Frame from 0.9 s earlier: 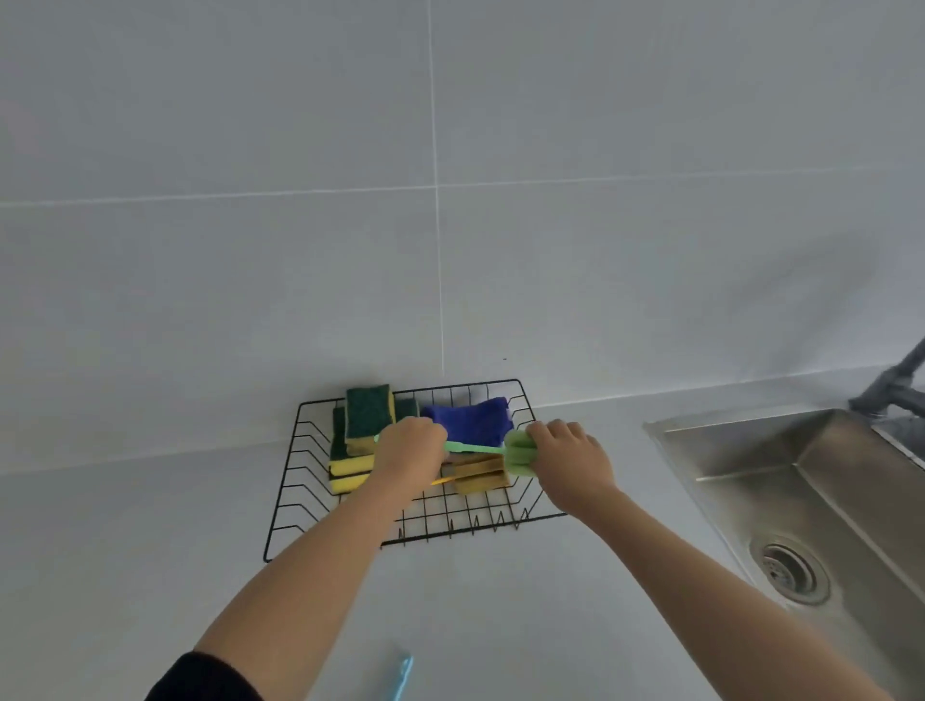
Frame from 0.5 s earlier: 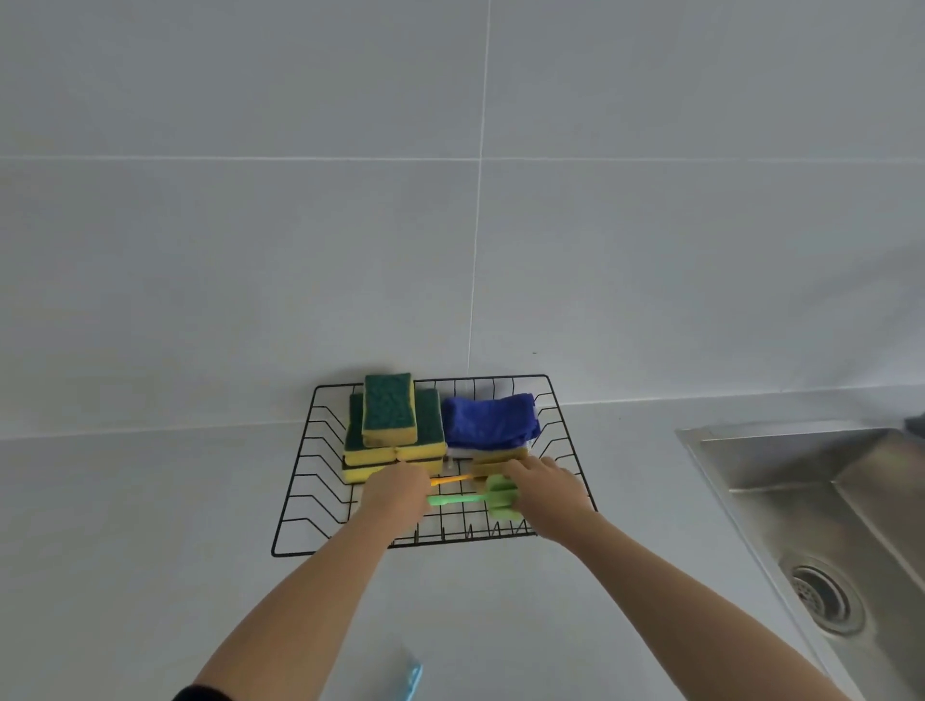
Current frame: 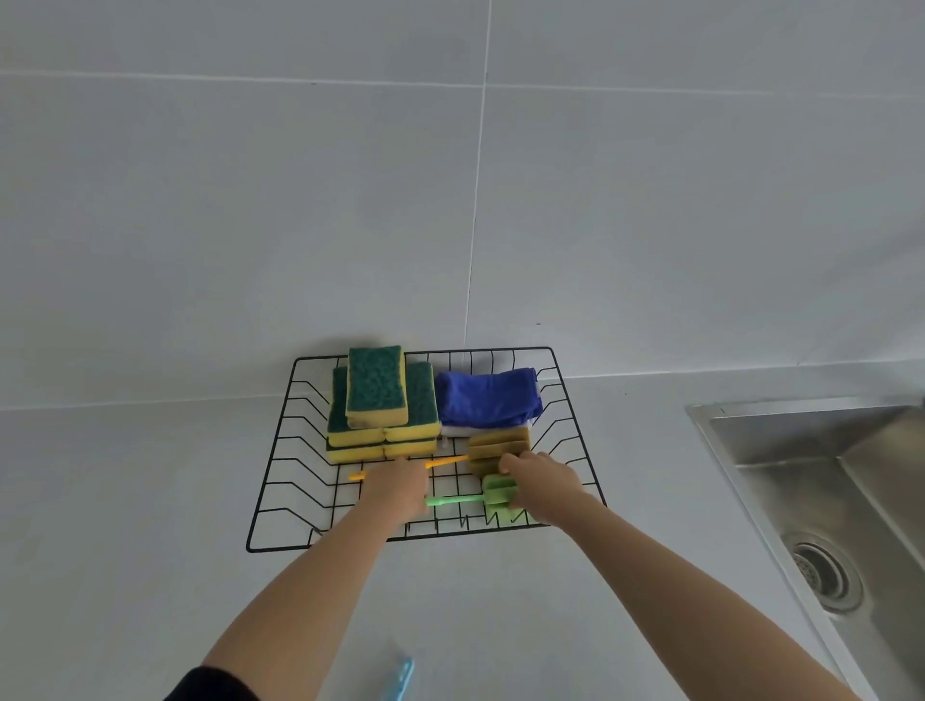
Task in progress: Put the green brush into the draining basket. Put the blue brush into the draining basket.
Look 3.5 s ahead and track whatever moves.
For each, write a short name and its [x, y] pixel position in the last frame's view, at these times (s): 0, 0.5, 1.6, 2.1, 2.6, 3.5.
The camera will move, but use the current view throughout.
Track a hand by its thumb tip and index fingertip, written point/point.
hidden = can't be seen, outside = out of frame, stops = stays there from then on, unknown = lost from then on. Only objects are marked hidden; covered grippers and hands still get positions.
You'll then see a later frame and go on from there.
blue sponge brush: [402, 682] [402, 682] [402, 682] [367, 699] [356, 662] [413, 435]
left hand: [421, 502]/[410, 510] [428, 458]/[411, 448] outside/[134, 660] outside outside [369, 466]/[370, 440]
right hand: [512, 499]/[503, 469] [490, 466]/[500, 411] outside/[289, 585] outside outside [490, 460]/[462, 438]

